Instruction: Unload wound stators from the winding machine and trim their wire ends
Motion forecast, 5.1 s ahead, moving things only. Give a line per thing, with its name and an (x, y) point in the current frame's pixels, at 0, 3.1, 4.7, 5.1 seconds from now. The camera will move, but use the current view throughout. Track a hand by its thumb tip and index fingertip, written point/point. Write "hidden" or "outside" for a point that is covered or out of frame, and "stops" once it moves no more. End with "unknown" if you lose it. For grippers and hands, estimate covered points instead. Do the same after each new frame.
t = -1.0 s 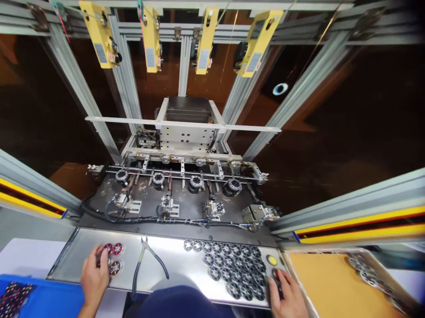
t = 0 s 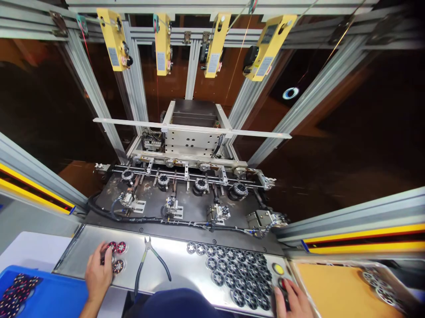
right hand: (274, 291)/(279, 277) (274, 285)/(279, 273) (129, 185)/(130, 183) (132, 174)/(135, 172)

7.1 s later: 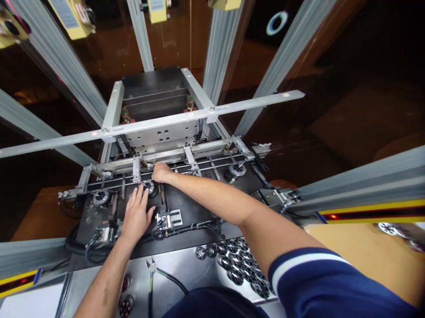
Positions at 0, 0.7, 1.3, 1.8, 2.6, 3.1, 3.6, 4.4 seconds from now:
left hand: (151, 205)/(148, 189) (148, 208)/(149, 190) (158, 217)/(143, 191) (202, 205)/(197, 185) (204, 193)/(201, 175) (236, 185)/(242, 171) (230, 186)/(241, 168) (229, 186)/(240, 168)
right hand: (146, 175)/(150, 171) (174, 183)/(180, 185) (197, 180)/(198, 176) (191, 168)/(193, 166) (216, 170)/(217, 168) unknown

